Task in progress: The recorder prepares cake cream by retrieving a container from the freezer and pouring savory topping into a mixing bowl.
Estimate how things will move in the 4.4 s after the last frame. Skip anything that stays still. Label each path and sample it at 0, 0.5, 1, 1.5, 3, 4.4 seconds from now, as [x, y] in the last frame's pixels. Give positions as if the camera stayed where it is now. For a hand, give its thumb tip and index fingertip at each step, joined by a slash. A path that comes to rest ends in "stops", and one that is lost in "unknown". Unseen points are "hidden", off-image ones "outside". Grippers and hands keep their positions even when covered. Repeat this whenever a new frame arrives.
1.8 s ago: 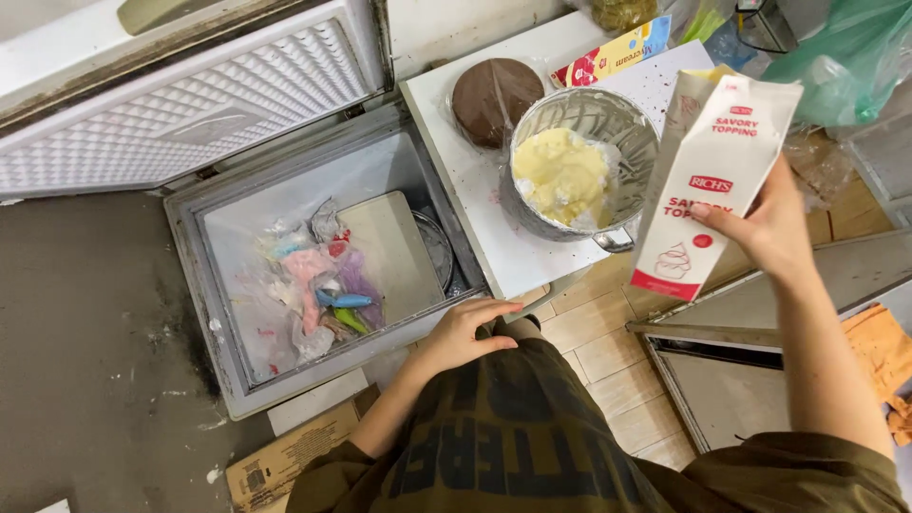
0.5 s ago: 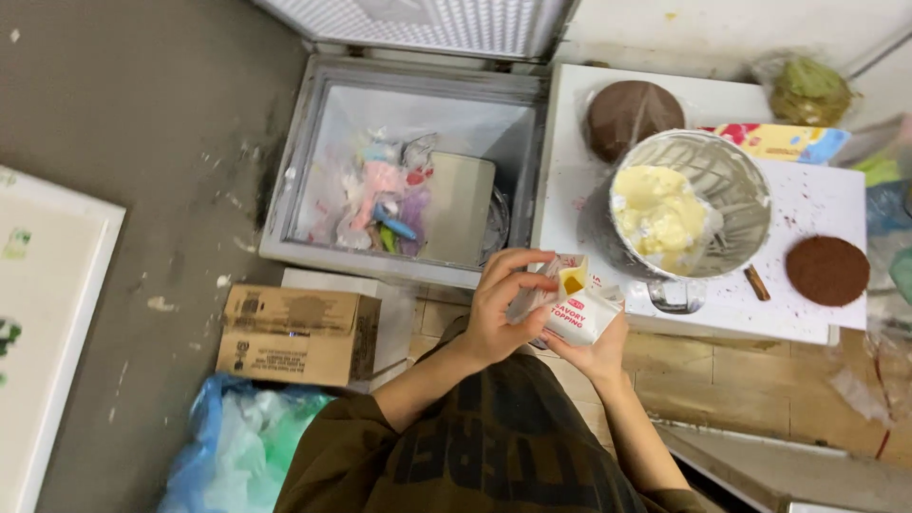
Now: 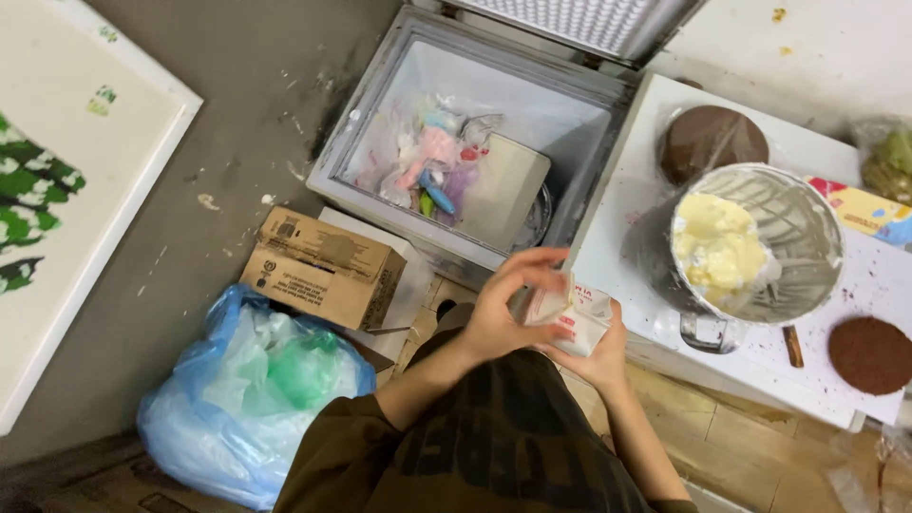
white and red savory topping carton: [573, 316] [495, 253] [483, 158] [465, 122] [472, 129] [472, 129]
steel mixing bowl with cream: [748, 245] [748, 245] [748, 245] [748, 245] [748, 245] [628, 371]
left hand: [565, 330]/[558, 286] [503, 247]/[493, 216] [386, 216]/[368, 195] [369, 202]/[350, 181] [371, 206]/[361, 188] [553, 297]/[552, 308]
right hand: [544, 343]/[591, 295] [502, 294]/[538, 253] [484, 181]/[513, 161] [466, 143]/[489, 122] [474, 191]/[478, 185] outside/[594, 452]

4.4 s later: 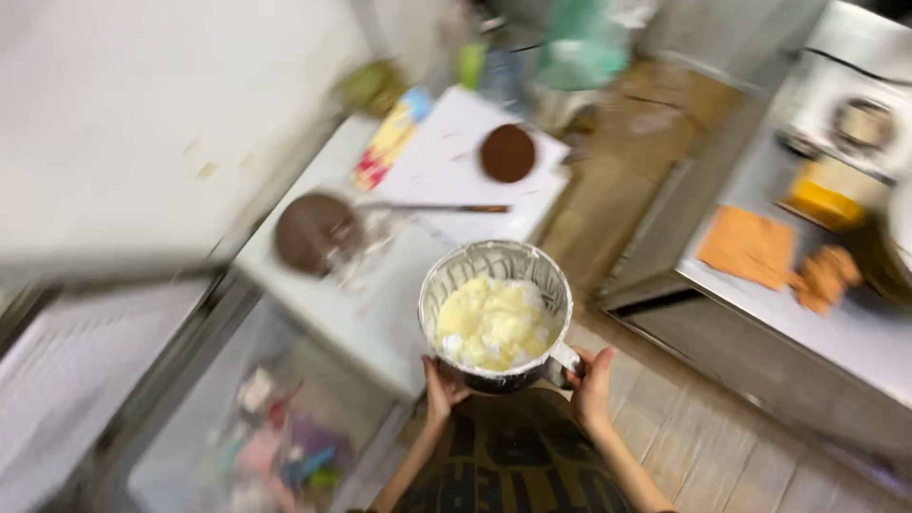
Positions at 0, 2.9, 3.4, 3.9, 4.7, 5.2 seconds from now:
steel mixing bowl with cream: [496, 313] outside outside outside outside outside
left hand: [425, 354]/[442, 346] outside [734, 161]/[724, 159] [671, 194]/[669, 199] [743, 179]/[762, 150] [800, 183]/[815, 115]
right hand: [612, 350]/[561, 362] outside outside outside/[869, 234] [801, 123]/[794, 126] [789, 276]/[781, 263]

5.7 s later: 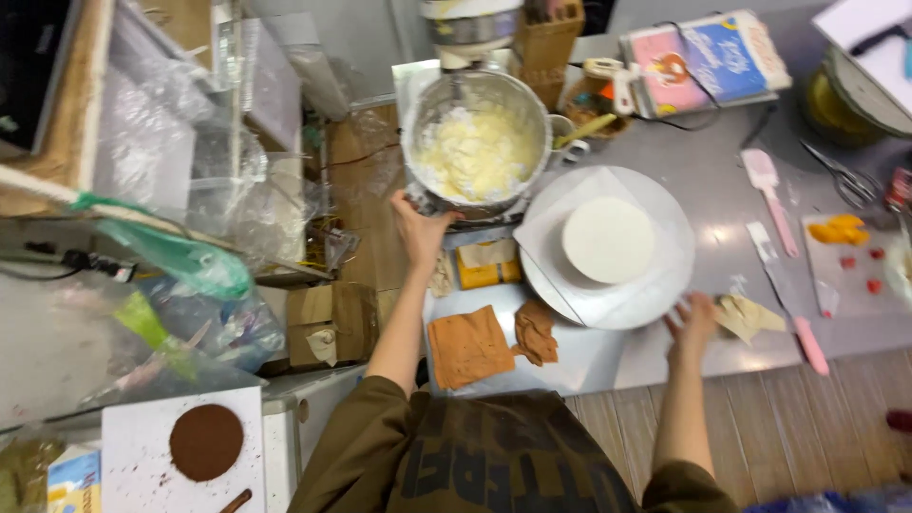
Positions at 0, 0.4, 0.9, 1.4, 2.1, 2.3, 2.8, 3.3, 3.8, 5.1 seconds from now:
steel mixing bowl with cream: [475, 143] [491, 114] stops
cake turntable with white cake: [607, 247] [601, 240] [636, 241] [645, 205] [616, 173] stops
left hand: [462, 211]/[408, 190] [522, 276]/[504, 253] [568, 266]/[549, 237] [596, 242]/[557, 191] [831, 362]/[835, 308] [900, 414]/outside outside outside outside [757, 455]/[780, 417]
right hand: [699, 296]/[697, 295] [651, 281]/[632, 273] [684, 290]/[668, 281] [656, 426]/[651, 417] outside outside outside outside outside outside

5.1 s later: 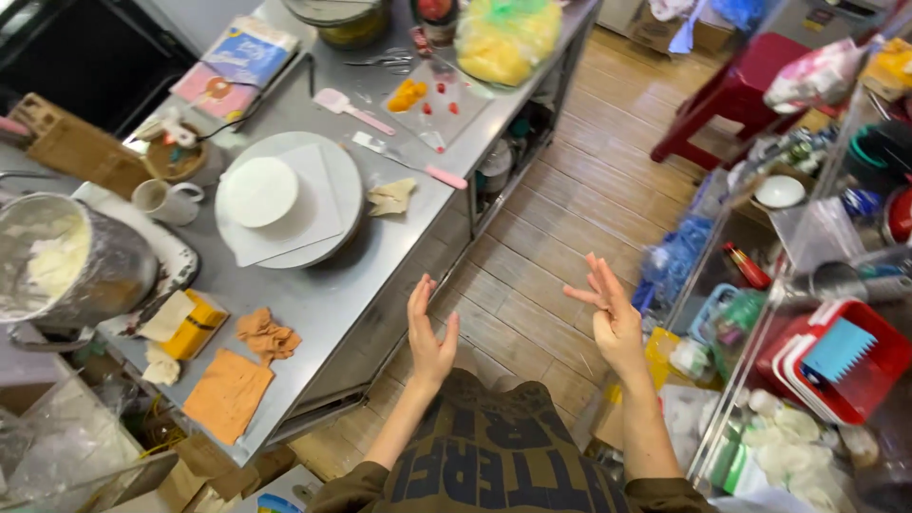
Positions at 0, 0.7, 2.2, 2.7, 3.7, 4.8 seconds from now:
green plastic bag of colorful items: [738, 325] [738, 325] [738, 325] [738, 325] [785, 230] [798, 299]
left hand: [455, 315]/[427, 284] [401, 339]/[485, 331] [551, 208]/[559, 202] [562, 212]/[570, 208] [587, 221]/[596, 216] [591, 235]/[602, 230]
right hand: [598, 314]/[598, 259] [528, 297]/[456, 269] [738, 263]/[728, 260] [715, 255]/[750, 240] [744, 253]/[742, 256] [757, 316]/[777, 318]

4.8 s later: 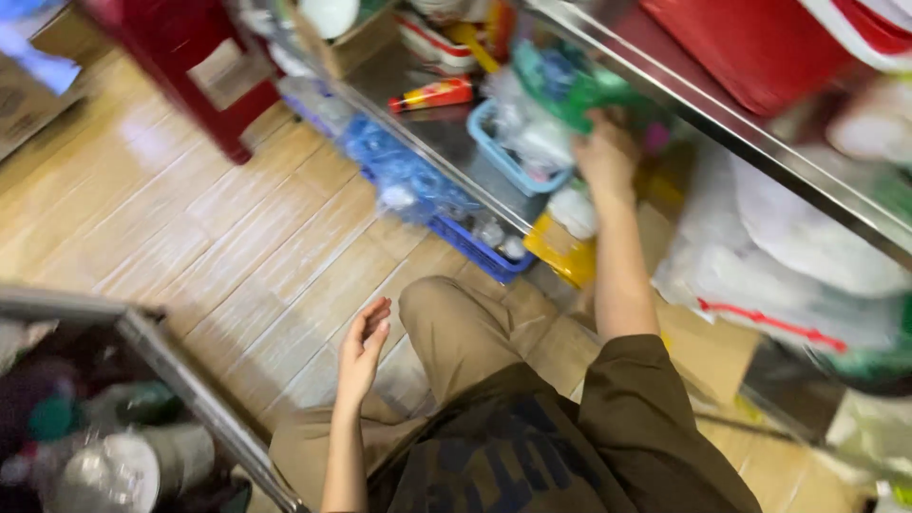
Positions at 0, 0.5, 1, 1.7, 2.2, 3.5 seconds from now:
green plastic bag of colorful items: [584, 86] [560, 117] [560, 117] [560, 117] hidden hidden
left hand: [384, 327]/[382, 303] [397, 327]/[395, 297] [384, 328]/[384, 298] [316, 358]/[316, 326] outside unknown
right hand: [576, 141]/[588, 118] [677, 251]/[680, 256] [551, 189]/[556, 201] [390, 333]/[407, 334] outside unknown

